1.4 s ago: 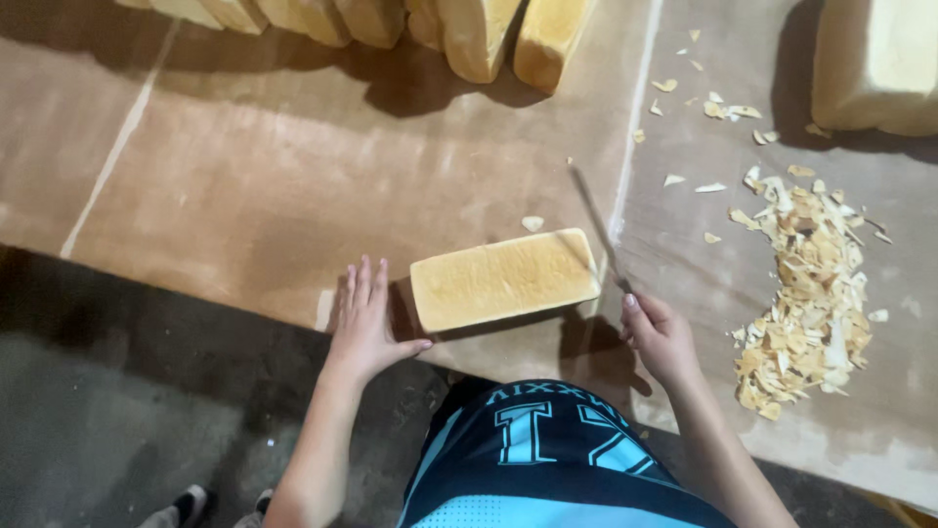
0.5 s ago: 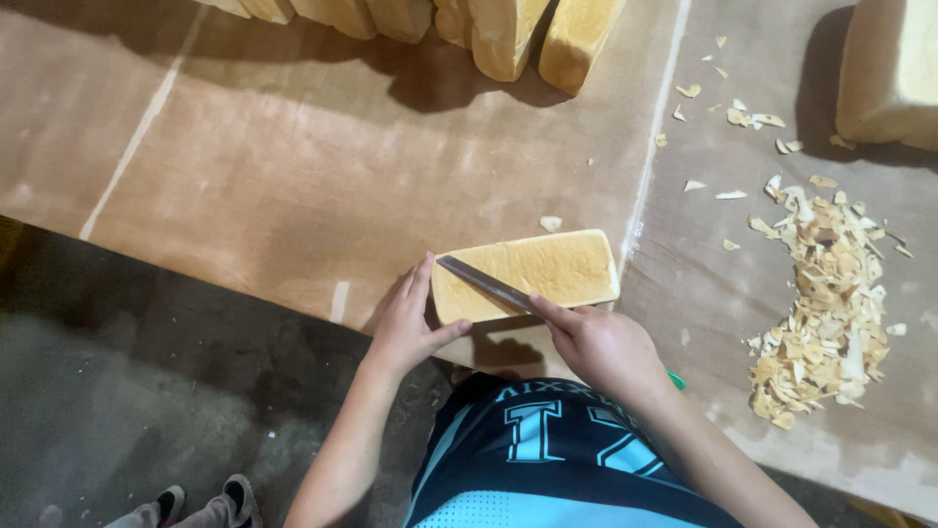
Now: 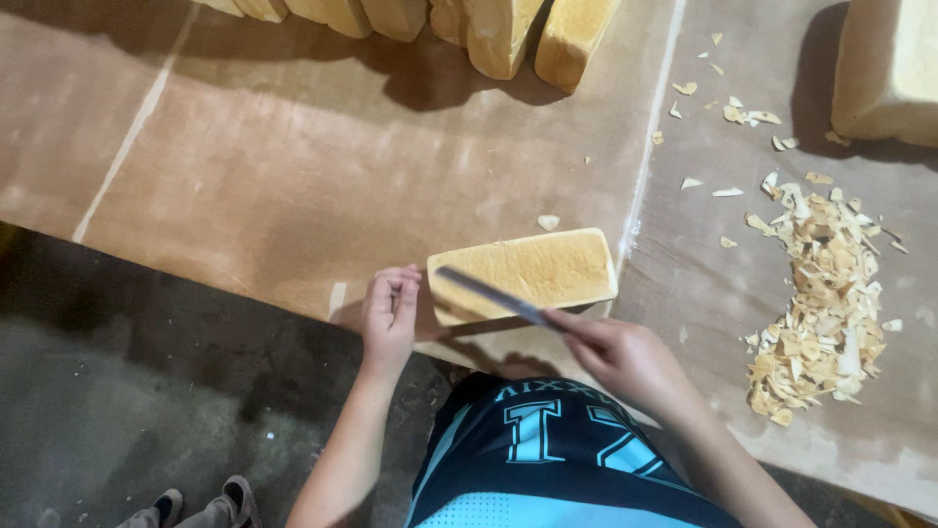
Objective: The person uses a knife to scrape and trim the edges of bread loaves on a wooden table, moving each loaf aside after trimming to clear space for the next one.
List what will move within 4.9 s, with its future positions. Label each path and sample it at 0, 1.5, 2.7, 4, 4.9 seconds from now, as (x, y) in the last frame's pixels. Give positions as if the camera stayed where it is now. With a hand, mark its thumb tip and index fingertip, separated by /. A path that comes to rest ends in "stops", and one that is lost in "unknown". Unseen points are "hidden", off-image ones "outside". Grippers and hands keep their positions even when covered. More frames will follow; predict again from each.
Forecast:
long knife with yellow-green handle: (545, 320) (658, 286) (597, 342) (599, 350) (640, 322)
rectangular bread loaf: (522, 276) (477, 218) (492, 213) (491, 214) (475, 193)
left hand: (416, 281)/(419, 282) (445, 242)/(444, 222) (494, 320)/(493, 273) (472, 367)/(458, 315) (473, 250)/(440, 173)
right hand: (569, 343)/(554, 314) (663, 298)/(663, 282) (619, 366)/(598, 334) (618, 374)/(596, 344) (656, 340)/(655, 317)

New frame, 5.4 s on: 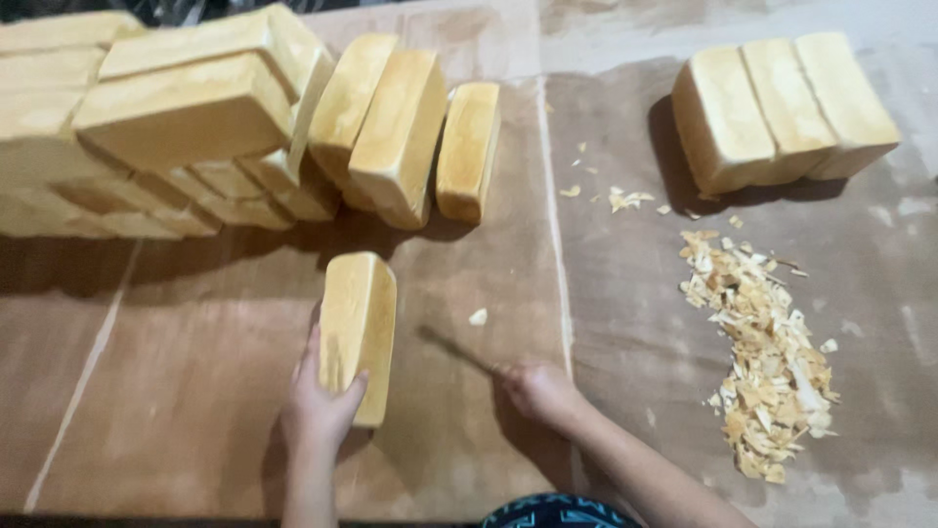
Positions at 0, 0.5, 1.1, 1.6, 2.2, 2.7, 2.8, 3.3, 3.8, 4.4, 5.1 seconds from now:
long knife with yellow-green handle: (495, 371) (669, 330) (669, 330) (669, 330) (686, 336) (675, 352) (669, 355) (620, 336) (620, 430) (646, 425) (670, 421)
rectangular bread loaf: (358, 334) (442, 81) (426, 197) stops
rectangular bread loaf: (723, 117) (723, 117) (691, 58) (441, 359) (377, 469) (416, 422) (433, 424) (550, 406) (570, 402) (559, 402) (547, 412)
left hand: (368, 377)/(315, 326) (446, 138)/(421, 97) (396, 167)/(399, 143) (418, 422)/(409, 354) outside/(432, 483) (474, 483)/(504, 396) (486, 476)/(508, 392) (562, 465)/(502, 360) (568, 465)/(535, 361) (558, 464)/(526, 362) (544, 472)/(513, 375)
right hand: (509, 385)/(510, 383) (696, 234)/(726, 207) (678, 120)/(675, 116) (546, 375)/(541, 353) (663, 397)/(684, 358) (666, 404)/(677, 381) (664, 418)/(656, 384) (620, 415)/(611, 390) (659, 478)/(632, 442) (694, 485)/(678, 445) (706, 473)/(692, 438)

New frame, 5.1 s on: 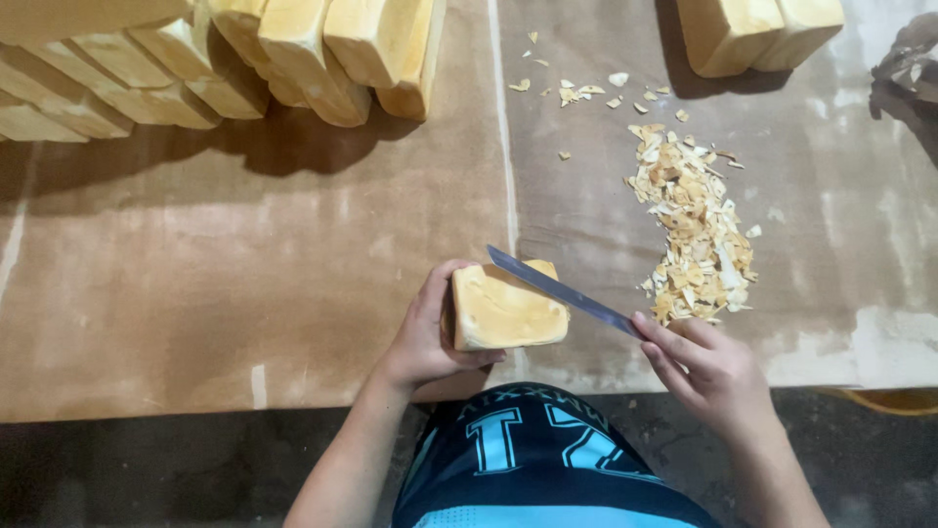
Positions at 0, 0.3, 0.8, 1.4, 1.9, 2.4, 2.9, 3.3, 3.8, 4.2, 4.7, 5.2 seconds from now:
long knife with yellow-green handle: (623, 323) (610, 327) (610, 310) (578, 308) (552, 291) (554, 268) (548, 294) (554, 337) (639, 312) (566, 356) (570, 356) (570, 341)
rectangular bread loaf: (507, 307) (508, 321) (466, 310) (452, 310) (451, 314) (453, 315) (416, 300) (436, 288) (450, 291) (467, 287) (467, 285) (474, 282)
left hand: (503, 362)/(473, 272) (500, 367)/(474, 276) (510, 273)/(498, 226) (471, 359)/(435, 287) (428, 386)/(365, 325) (429, 384)/(368, 320) (460, 339)/(367, 258) (477, 339)/(378, 258) (489, 335)/(391, 254) (505, 333)/(412, 248) (507, 330)/(415, 247) (506, 336)/(429, 250)
right hand: (654, 357)/(644, 325) (646, 352)/(635, 316) (639, 346)/(634, 316) (588, 328)/(574, 301) (573, 308)/(559, 289) (554, 284)/(555, 253) (577, 325)/(559, 297) (577, 364)/(553, 333) (637, 340)/(628, 313) (596, 380)/(573, 352) (588, 375)/(567, 346) (594, 362)/(577, 340)

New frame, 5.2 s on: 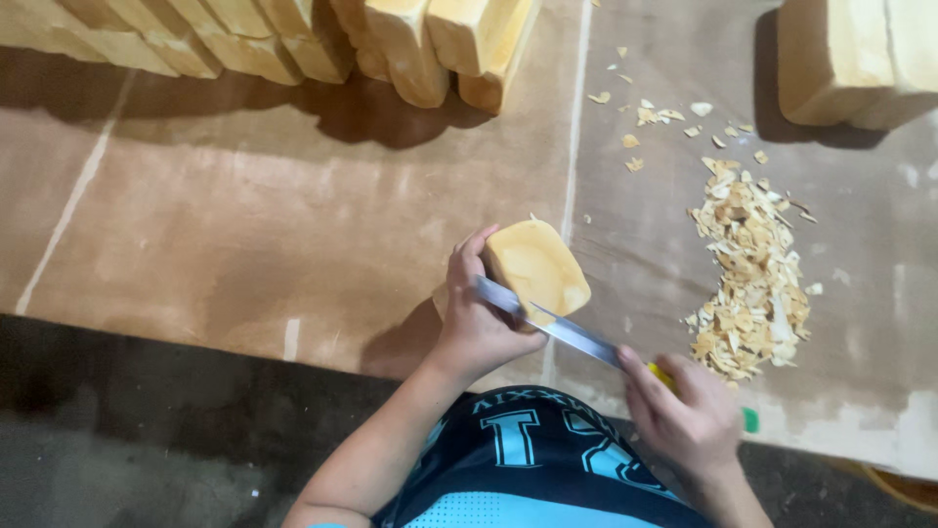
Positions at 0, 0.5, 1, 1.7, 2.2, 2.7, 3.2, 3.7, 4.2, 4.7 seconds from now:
long knife with yellow-green handle: (608, 353) (616, 319) (677, 307) (640, 256) (600, 273) (729, 269) (586, 274) (588, 284) (632, 278) (632, 278)
rectangular bread loaf: (533, 273) (553, 307) (499, 313) (443, 301) (473, 300) (458, 287) (461, 259) (446, 220) outside outside
rectangular bread loaf: (834, 62) (834, 62) (834, 62) (834, 62) (834, 62) (834, 62) (834, 62) (834, 62) (834, 62) outside
left hand: (551, 333)/(493, 234) (557, 353)/(512, 250) (496, 377)/(476, 260) (403, 349)/(365, 299) (428, 342)/(389, 293) (445, 396)/(454, 371) (439, 307)/(423, 245) (425, 244)/(405, 195) outside (459, 73)/(433, 14)
right hand: (637, 376)/(626, 349) (634, 355)/(624, 314) (647, 341)/(654, 313) (639, 277)/(628, 258) (582, 294)/(567, 275) (697, 270)/(700, 247) (593, 299)/(592, 267) (611, 319)/(596, 290) (800, 82)/(876, 44) (830, 66)/(882, 57)

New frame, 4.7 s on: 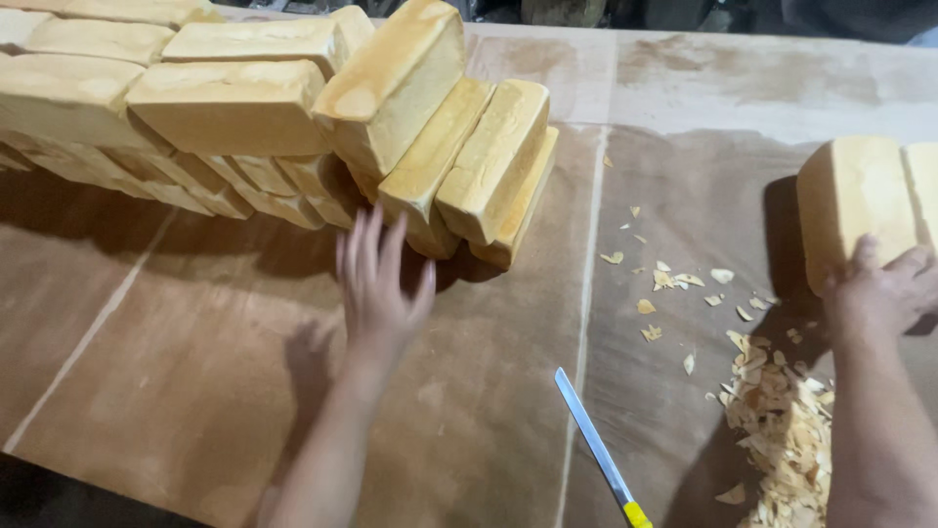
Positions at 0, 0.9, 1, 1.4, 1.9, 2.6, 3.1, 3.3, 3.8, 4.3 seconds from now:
long knife with yellow-green handle: (619, 487) (587, 502) (622, 505) outside outside outside (519, 432) (632, 371) (635, 485) outside
rectangular bread loaf: (857, 217) (448, 502) (463, 491) outside outside outside outside outside outside outside
left hand: (427, 269)/(400, 220) outside/(524, 470) outside/(526, 473) outside/(482, 527) outside outside outside/(405, 504) outside/(316, 499) outside outside
right hand: (840, 255)/(900, 251) outside/(615, 509) outside/(646, 519) outside outside outside (498, 483)/(488, 462) (597, 384)/(592, 375) (616, 526)/(621, 516) outside

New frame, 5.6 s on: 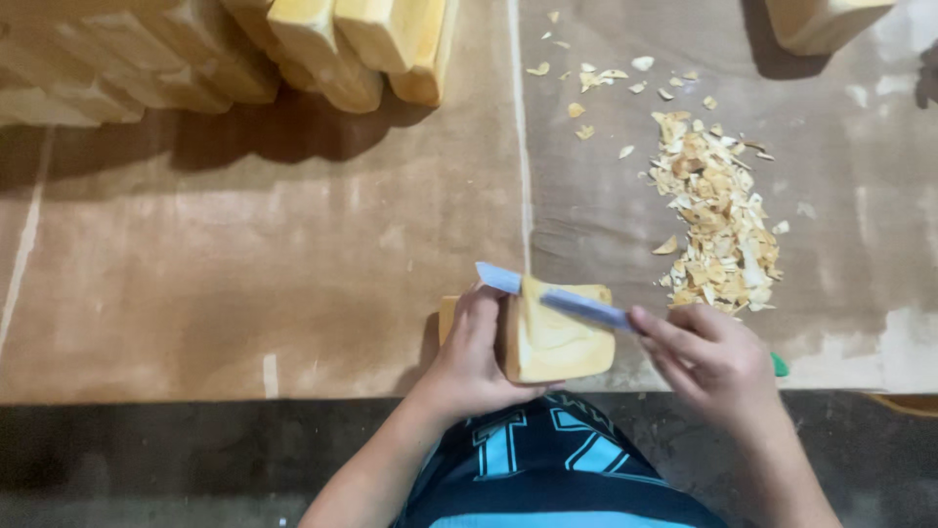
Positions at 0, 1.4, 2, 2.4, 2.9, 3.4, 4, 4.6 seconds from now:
long knife with yellow-green handle: (623, 318) (567, 272) (554, 314) (525, 288) (637, 231) (497, 292) (501, 299) (489, 285)
rectangular bread loaf: (557, 333) (477, 299) (467, 330) (468, 340) (437, 298) (478, 286) (497, 301) (499, 315)
left hand: (553, 387)/(511, 281) (481, 321)/(464, 230) (460, 377)/(427, 278) (458, 372)/(467, 280) (413, 373)/(345, 303) (447, 350)/(390, 293) (460, 361)/(413, 303) (467, 368)/(444, 315)
right hand: (658, 343)/(650, 312) (580, 300)/(572, 264) (582, 335)/(566, 307) (526, 319)/(507, 304) (625, 250)/(613, 237) (513, 305)/(493, 269) (507, 310)/(487, 282) (508, 306)/(494, 290)

